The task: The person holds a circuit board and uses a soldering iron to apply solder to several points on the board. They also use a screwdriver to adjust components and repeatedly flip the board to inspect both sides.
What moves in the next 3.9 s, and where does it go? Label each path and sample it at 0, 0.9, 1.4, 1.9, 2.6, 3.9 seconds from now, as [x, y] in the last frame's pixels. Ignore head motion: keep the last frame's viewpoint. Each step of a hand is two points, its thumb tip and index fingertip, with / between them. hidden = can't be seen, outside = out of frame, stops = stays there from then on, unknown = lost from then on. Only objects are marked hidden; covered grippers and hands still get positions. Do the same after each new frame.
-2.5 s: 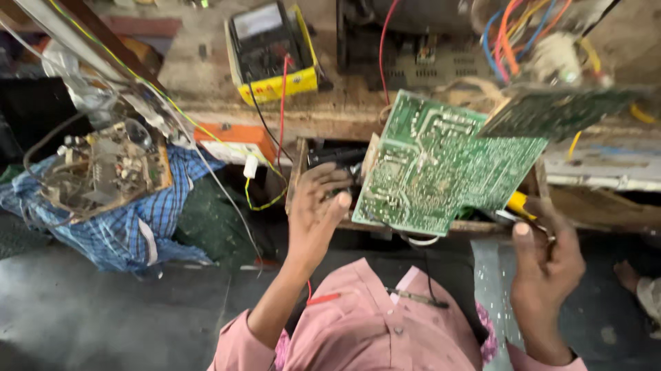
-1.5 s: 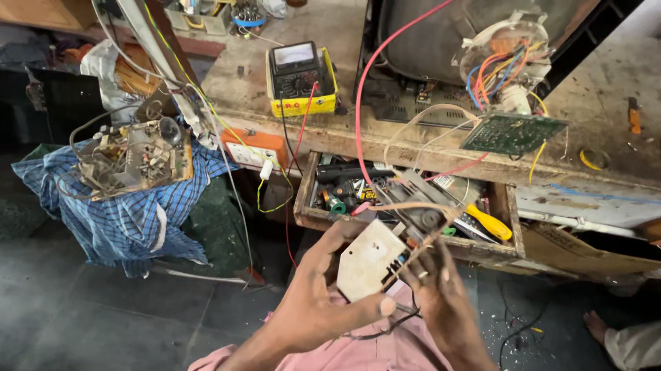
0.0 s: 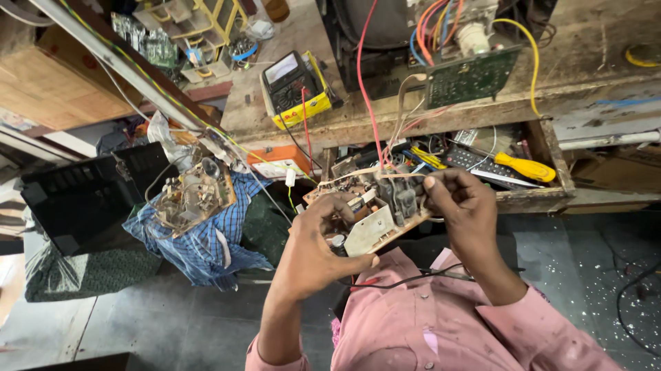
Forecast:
large green and brown circuit board: [370, 209] [362, 189] [359, 193] [350, 186] [351, 183] [374, 204]
left hand: [373, 259]/[346, 222] [353, 235]/[329, 196] [355, 238]/[332, 199] [344, 231]/[322, 193] [343, 227]/[318, 192] [419, 254]/[390, 215]
right hand: [430, 182]/[427, 181] [410, 177]/[397, 164] [422, 204]/[372, 177] [407, 196]/[364, 174] [410, 193]/[361, 172] [483, 178]/[447, 164]

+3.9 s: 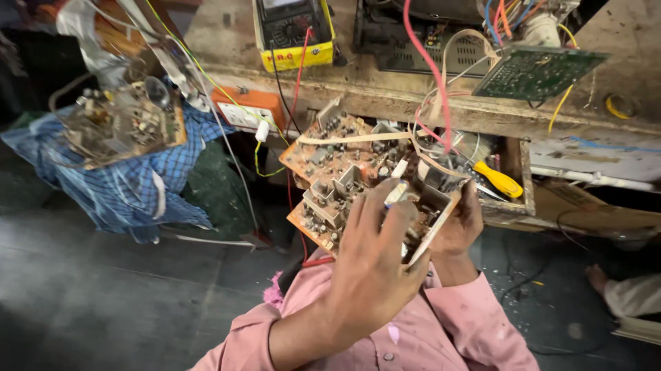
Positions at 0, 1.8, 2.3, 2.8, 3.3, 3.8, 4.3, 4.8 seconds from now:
large green and brown circuit board: [367, 185] [430, 140] stops
black-handled soldering iron: hidden hidden hidden hidden outside outside [576, 158] [460, 208]
green spool of solder wire: hidden hidden hidden hidden [334, 154] [313, 155] [358, 189] [387, 227]
left hand: [423, 251]/[410, 206] [332, 167]/[329, 159] [336, 166]/[322, 158] [339, 156]/[336, 143] [325, 148]/[332, 131] [302, 139]/[320, 143] [382, 194]/[371, 186] [414, 228]/[405, 224]
right hand: [477, 184]/[445, 161] [610, 155]/[628, 148] outside outside outside outside [633, 234]/outside [431, 261]/[462, 238]

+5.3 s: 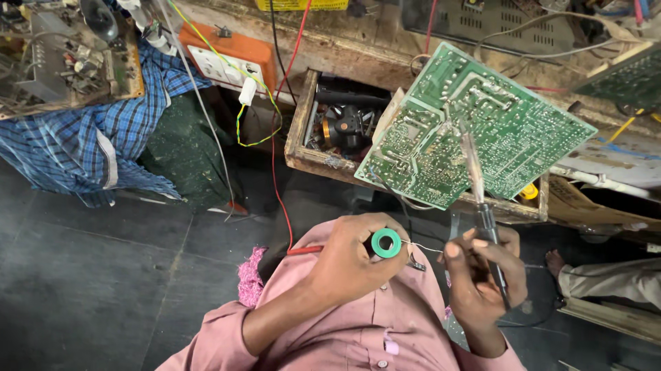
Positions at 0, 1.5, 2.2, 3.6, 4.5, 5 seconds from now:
black-handled soldering iron: [483, 211] [479, 186] [472, 173] stops
green spool of solder wire: [385, 243] [327, 145] [331, 142] [333, 143] stops
left hand: [407, 250]/[403, 245] [353, 132]/[349, 137] [354, 131]/[352, 136] stops
right hand: [451, 247]/[482, 240] [509, 214]/[504, 196] [499, 200]/[499, 180] [491, 208]/[495, 188] [492, 209]/[501, 190] [493, 206]/[496, 184]

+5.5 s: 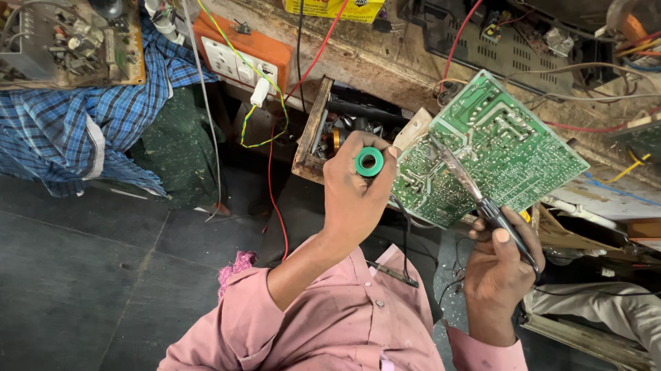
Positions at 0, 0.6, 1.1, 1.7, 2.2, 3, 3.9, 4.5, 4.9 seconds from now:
green spool of solder wire: [369, 162] [378, 162] [383, 160] [375, 160] [375, 162] [384, 165] [399, 167] [401, 168] [384, 160]
left hand: [392, 152]/[386, 152] [397, 152]/[389, 152] [402, 150]/[394, 146] [395, 152]/[389, 151] [396, 153]/[391, 155] [401, 158]/[395, 153] [410, 159]/[405, 152] [411, 158]/[408, 152] [401, 152]/[396, 147]

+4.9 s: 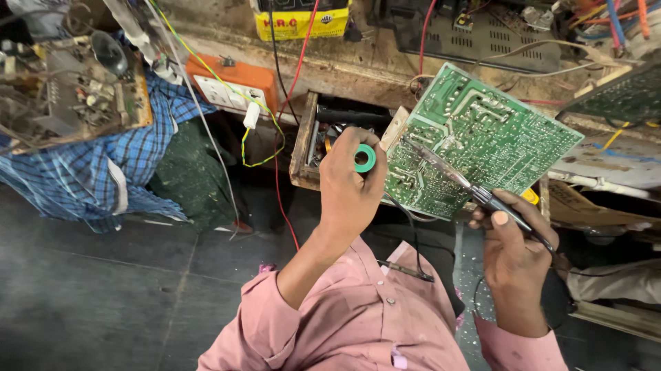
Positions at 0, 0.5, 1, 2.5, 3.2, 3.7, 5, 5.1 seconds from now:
large green and brown circuit board: [469, 144] [469, 144] [469, 144] [469, 144] [469, 148] [476, 164] [592, 312] [589, 310]
black-handled soldering iron: [476, 193] [474, 197] [475, 200] [550, 235] [597, 218] [573, 171] hidden hidden
green spool of solder wire: [362, 159] [362, 159] [362, 159] [370, 46] [357, 52] stops
left hand: [380, 148]/[373, 145] [380, 148]/[375, 149] [381, 149]/[374, 149] [386, 58]/[371, 4] [401, 169]/[393, 151] [432, 203]/[420, 165] outside/[587, 343] [564, 365]/[562, 330]
right hand: [498, 214]/[498, 195] [495, 220]/[495, 203] [493, 223]/[497, 208] [573, 280]/[577, 263] [576, 246]/[586, 236] [517, 168]/[581, 158] [469, 306]/[463, 273] [469, 306]/[462, 273]

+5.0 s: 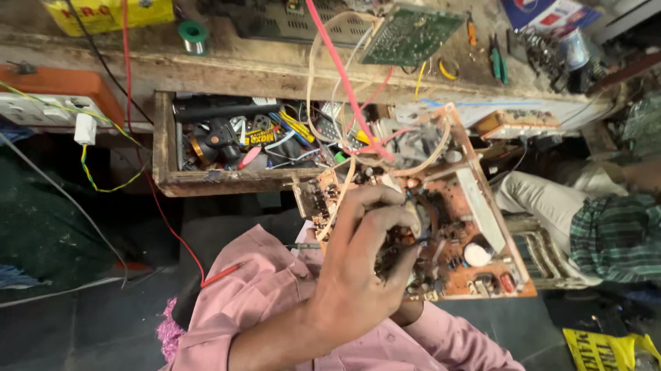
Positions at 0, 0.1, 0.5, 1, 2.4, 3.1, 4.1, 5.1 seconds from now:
large green and brown circuit board: [434, 211] [432, 212] [428, 212] [352, 194] [368, 169] [321, 156] [291, 135] [307, 122]
black-handled soldering iron: hidden hidden hidden [414, 190] hidden [390, 166] [482, 86] [361, 172]
left hand: [416, 250]/[411, 220] [413, 248]/[402, 221] [430, 260]/[430, 242] [344, 240]/[349, 209] [350, 234]/[348, 218] [310, 201]/[302, 182] [254, 162]/[264, 146] [265, 158]/[274, 143]
right hand: [363, 245]/[355, 222] [363, 245]/[354, 223] [364, 246]/[354, 223] [381, 198]/[412, 175] [373, 223]/[370, 190] [354, 192]/[390, 163] [500, 84]/[482, 98] [391, 179]/[376, 173]

